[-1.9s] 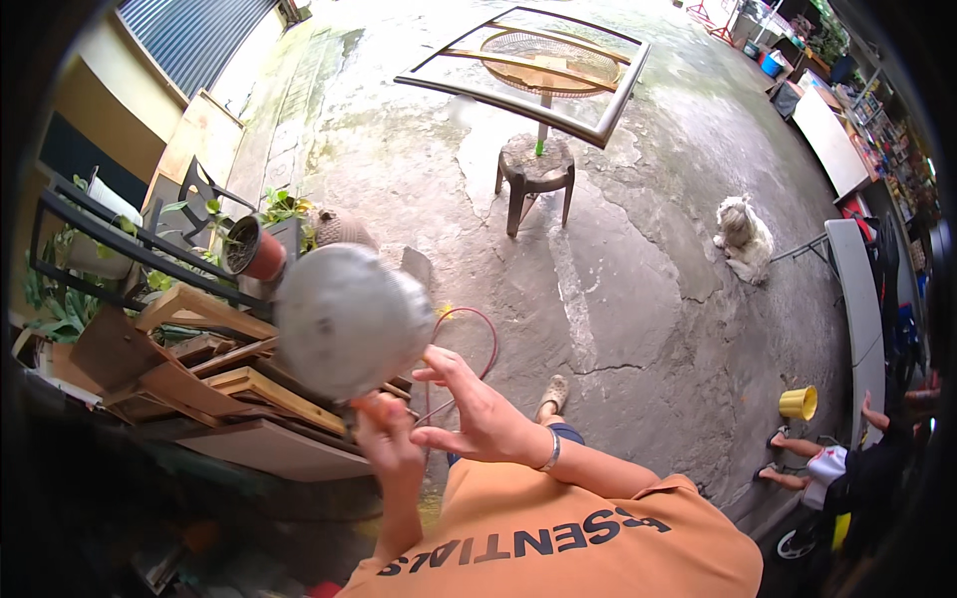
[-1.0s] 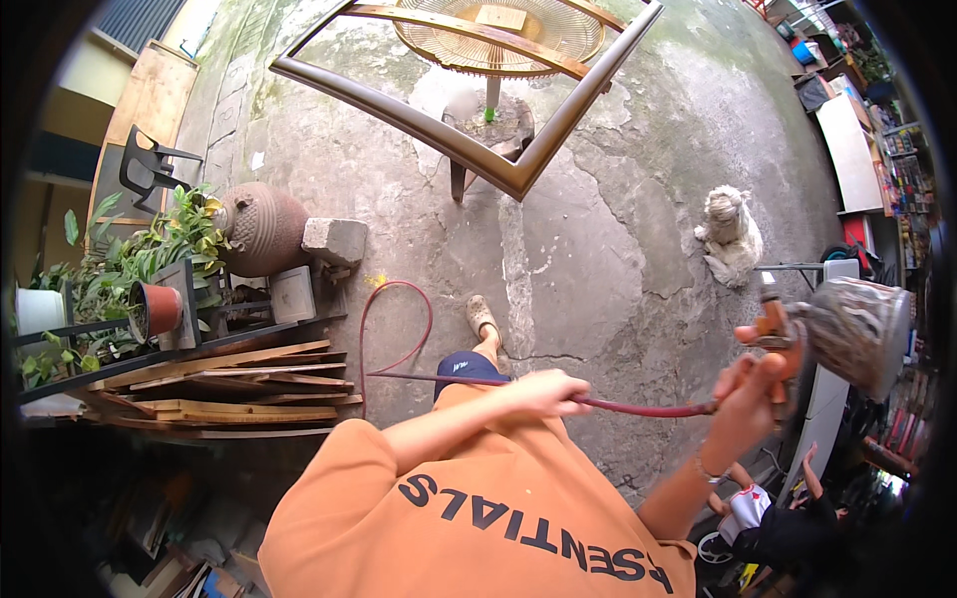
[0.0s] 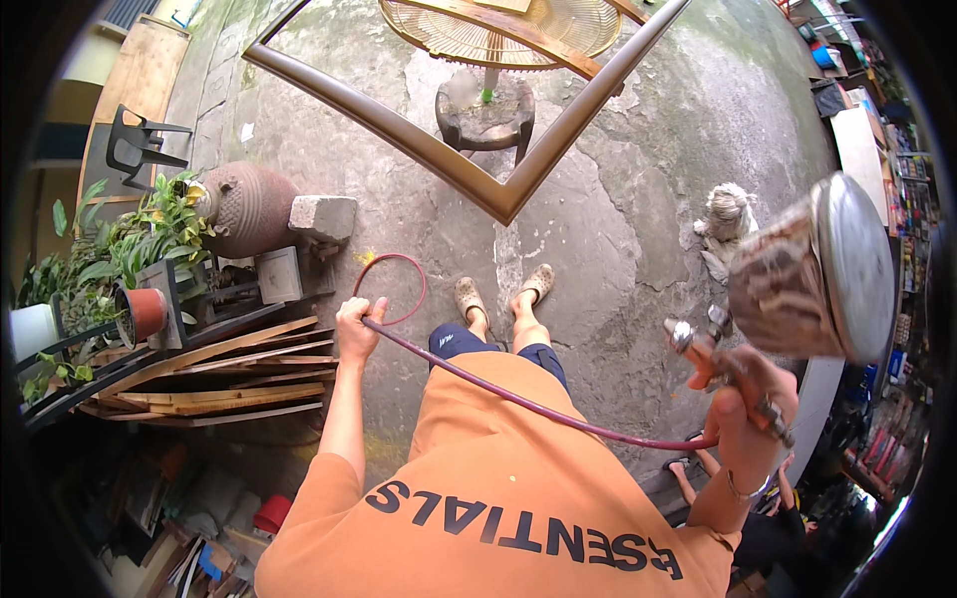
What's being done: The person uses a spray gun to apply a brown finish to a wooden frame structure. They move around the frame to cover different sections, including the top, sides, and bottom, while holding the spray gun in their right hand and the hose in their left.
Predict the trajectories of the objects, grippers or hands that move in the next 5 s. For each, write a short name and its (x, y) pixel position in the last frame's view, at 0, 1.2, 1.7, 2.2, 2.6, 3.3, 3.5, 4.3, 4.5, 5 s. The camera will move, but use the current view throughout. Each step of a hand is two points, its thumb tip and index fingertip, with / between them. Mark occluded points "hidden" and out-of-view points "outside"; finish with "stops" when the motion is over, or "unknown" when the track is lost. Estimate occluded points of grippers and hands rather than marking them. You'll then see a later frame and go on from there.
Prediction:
spray gun with metal cup: (778, 306) (732, 106) (764, 16) outside outside outside outside outside outside (721, 18)
red air hose: (478, 383) (489, 367) (583, 316) (643, 248) (650, 253) (649, 229) (649, 252) (637, 250) (621, 273) (556, 340)
left hand: (386, 301)/(366, 319) (383, 307)/(363, 330) (469, 309)/(450, 335) (553, 269)/(539, 294) (555, 263)/(541, 285) (574, 256)/(560, 276) (558, 263)/(543, 285) (548, 266)/(529, 290) (523, 279)/(502, 303) (451, 309)/(431, 333)
right hand: (715, 387)/(707, 365) (703, 182)/(693, 172) (754, 41)/(744, 50) outside/(746, 2) (768, 4)/(759, 12) outside/(761, 2) outside/(751, 13) outside/(737, 0) (741, 0)/(737, 12) (717, 79)/(706, 74)

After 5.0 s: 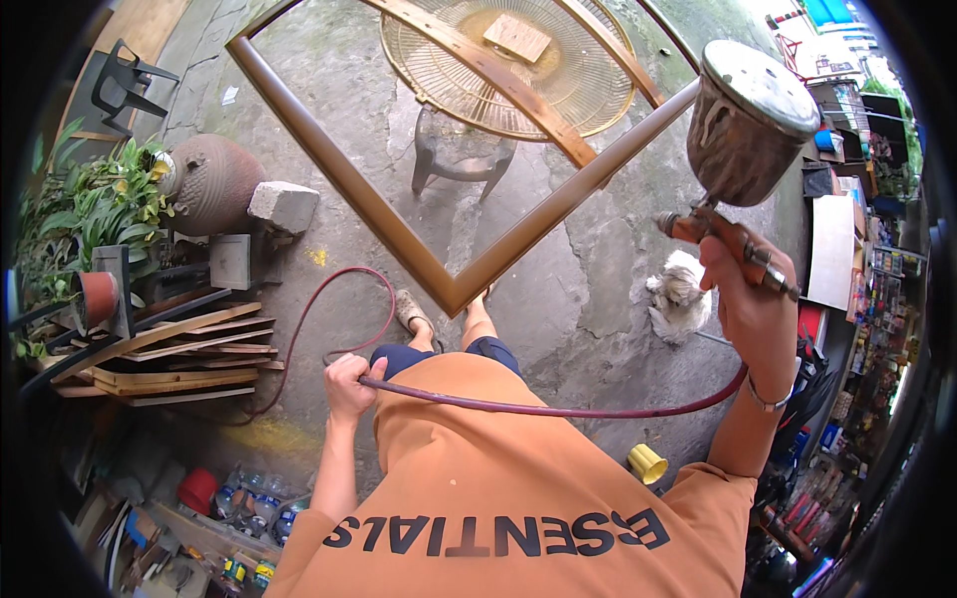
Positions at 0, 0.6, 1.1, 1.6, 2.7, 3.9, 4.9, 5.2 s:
spray gun with metal cup: (740, 172) (738, 288) (632, 397) (751, 253) (767, 219) (857, 134) outside outside
red air hose: (478, 405) (427, 416) (397, 408) (457, 389) (516, 353) (421, 380) (143, 289) (134, 303)
left hand: (385, 359)/(363, 379) (348, 363)/(324, 380) (334, 352)/(310, 369) (364, 360)/(338, 379) (420, 374)/(408, 393) (281, 363)/(284, 390) (54, 260)/(66, 298) (45, 227)/(56, 259)
right hand: (703, 244)/(695, 225) (671, 341)/(674, 322) (567, 465)/(580, 452) (714, 278)/(704, 271) (746, 221)/(735, 216) (844, 152)/(816, 140) outside (313, 5)/(323, 16)

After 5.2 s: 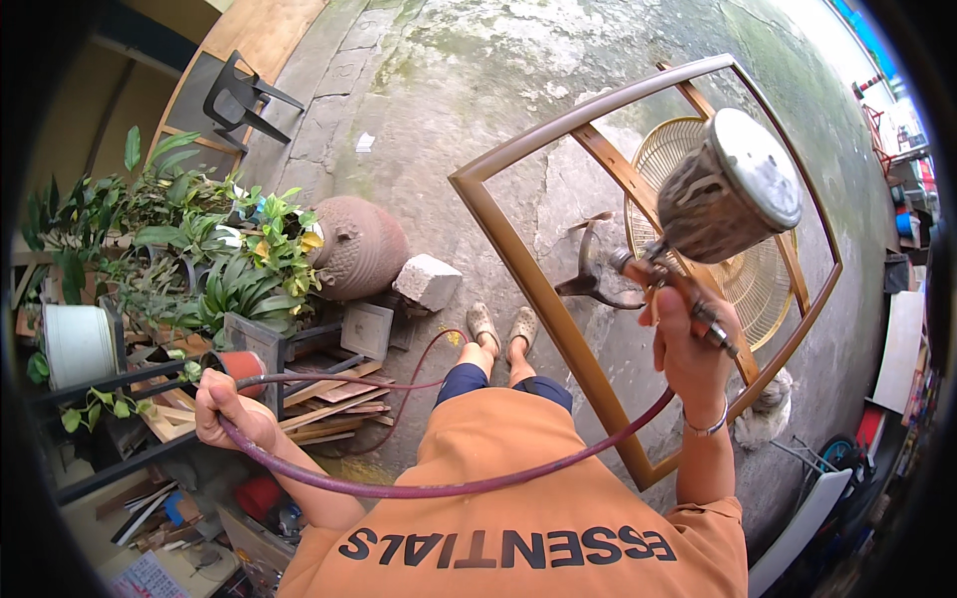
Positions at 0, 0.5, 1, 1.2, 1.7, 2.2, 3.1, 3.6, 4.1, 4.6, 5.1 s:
spray gun with metal cup: (710, 224) (768, 195) (660, 225) (691, 188) (705, 205) (704, 159) (812, 110) (808, 118) (825, 103) (801, 106) (802, 119)
red air hose: (389, 492) (347, 391) (311, 381) (327, 365) (330, 351) (365, 338) (558, 217) (535, 225) (570, 204) (554, 191) (512, 200)
left hand: (212, 381)/(230, 407) (227, 290)/(228, 326) (221, 225)/(224, 263) (227, 212)/(228, 252) (237, 200)/(230, 244) (256, 196)/(242, 237) (477, 198)/(428, 193) (429, 202)/(366, 182) (493, 228)/(443, 213) (450, 205)/(393, 201) (354, 187)/(323, 200)
right hand: (655, 288)/(643, 275) (717, 216)/(712, 205) (592, 283)/(592, 279) (635, 237)/(632, 234) (645, 251)/(640, 246) (666, 198)/(658, 195) (790, 106)/(776, 107) (787, 125)/(768, 128) (797, 93)/(788, 96) (776, 101)/(765, 103) (777, 116)/(760, 118)

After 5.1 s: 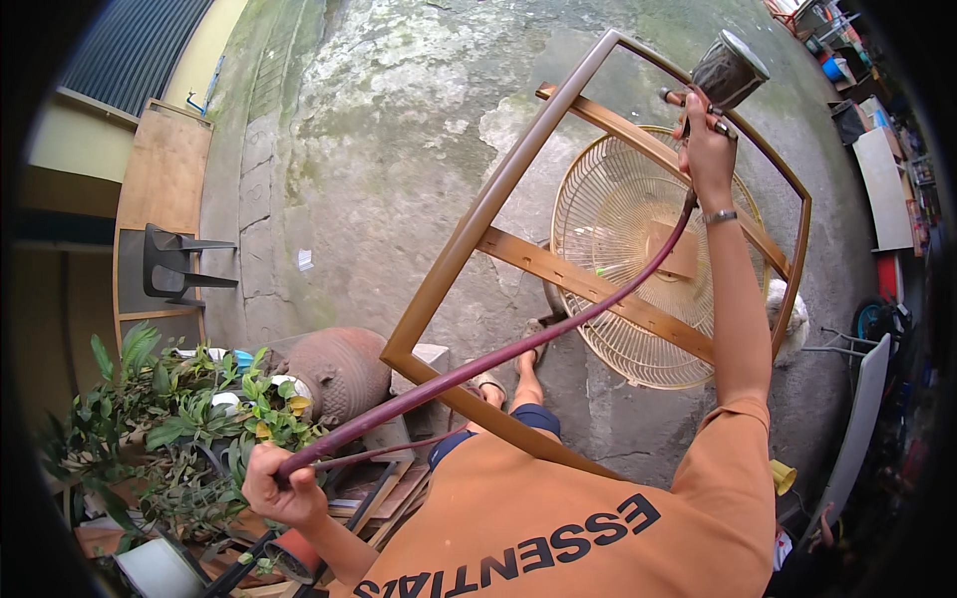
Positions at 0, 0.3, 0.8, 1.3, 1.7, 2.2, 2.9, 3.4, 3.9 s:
spray gun with metal cup: (721, 85) (713, 168) (633, 339) (723, 300) (536, 407) (765, 472) (729, 590) (746, 581) (758, 578)
red air hose: (441, 384) (399, 450) (359, 515) (345, 494) (340, 533) (425, 490) (465, 535) (509, 561) (556, 591)
brown rectangular wooden frame: (616, 262) (616, 262) (616, 262) (616, 262) (616, 262) (616, 262) (616, 277) (629, 306) (636, 340)
fan-grille turntable with wooden slats: (658, 254) (658, 254) (658, 254) (658, 254) (658, 254) (658, 254) (665, 260) (669, 280) (674, 322)
left hand: (307, 474)/(289, 462) (249, 476)/(247, 461) (238, 488)/(237, 463) (251, 496)/(243, 471) (248, 505)/(242, 472) (341, 431)/(340, 440) (439, 211)/(464, 199) (433, 228)/(456, 217) (432, 323)/(452, 307)
right hand: (691, 97)/(672, 105) (683, 205)/(658, 211) (579, 417)/(573, 397) (641, 360)/(646, 336) (493, 488)/(500, 467) (677, 519)/(691, 456) outside/(676, 579) outside/(700, 565) outside/(723, 566)

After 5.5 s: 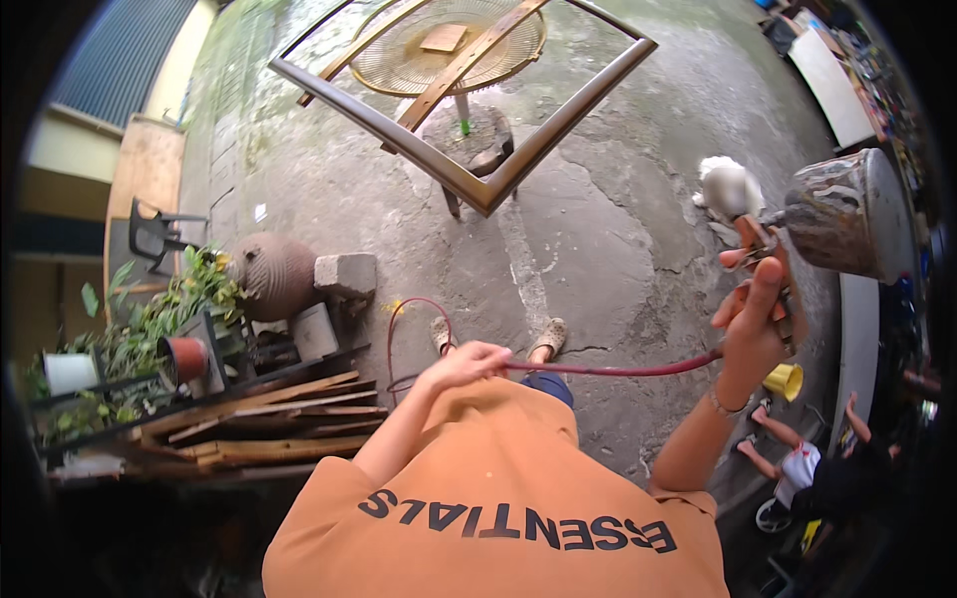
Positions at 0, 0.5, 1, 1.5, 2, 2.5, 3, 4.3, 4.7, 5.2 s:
spray gun with metal cup: (822, 232) (764, 201) (646, 282) (726, 221) (670, 226) (730, 120) (746, 62) (739, 72) (716, 139) (639, 176)
red air hose: (523, 366) (488, 368) (441, 419) (445, 378) (449, 404) (535, 339) (601, 261) (573, 308) (500, 358) (458, 384)
left hand: (506, 357)/(504, 377) (384, 340)/(381, 370) (331, 345)/(338, 372) (328, 344)/(331, 372) (338, 327)/(339, 357) (414, 316)/(406, 347) (512, 272)/(494, 308) (452, 290)/(445, 319) (391, 298)/(382, 326) (372, 308)/(361, 333)
right hand: (766, 253)/(744, 239) (730, 234)/(721, 227) (602, 345)/(607, 331) (675, 246)/(668, 241) (627, 277)/(624, 267) (707, 142)/(695, 144) (729, 69)/(719, 73) (721, 92)/(712, 95) (683, 185)/(677, 187) (600, 251)/(609, 246)

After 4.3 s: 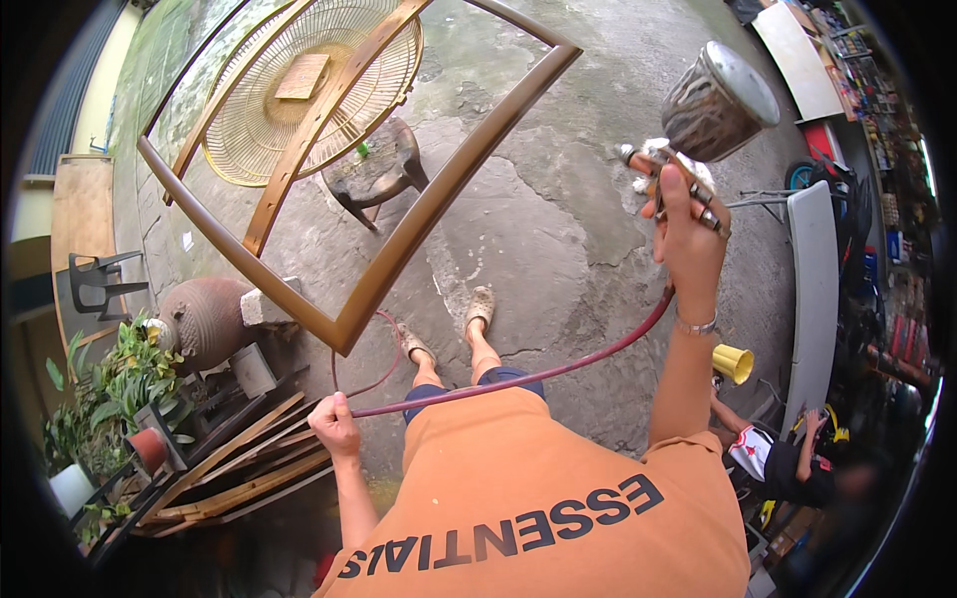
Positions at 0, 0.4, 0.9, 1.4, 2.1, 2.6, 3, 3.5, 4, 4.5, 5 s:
spray gun with metal cup: (703, 132) (621, 299) (468, 402) (501, 417) (609, 188) (709, 12) (673, 25) outside (617, 27) (410, 277) (523, 213)
red air hose: (464, 393) (394, 448) (360, 475) (361, 474) (401, 455) (469, 370) (466, 434) (457, 368) (400, 438) (339, 494) hidden
left hand: (338, 393)/(339, 417) (288, 402)/(288, 423) (274, 413)/(273, 429) (275, 415)/(274, 431) (306, 424)/(294, 441) (351, 420)/(350, 430) (306, 423)/(320, 445) (318, 418)/(324, 437) (262, 426)/(275, 441) (226, 434)/(240, 444) unknown
right hand: (664, 168)/(651, 161) (552, 366)/(554, 346) (426, 467)/(444, 447) (454, 466)/(466, 438) (553, 274)/(557, 254) (678, 37)/(673, 44) (664, 65)/(648, 75) outside/(656, 3) (592, 84)/(599, 100) (395, 402)/(413, 376) (460, 316)/(489, 279)

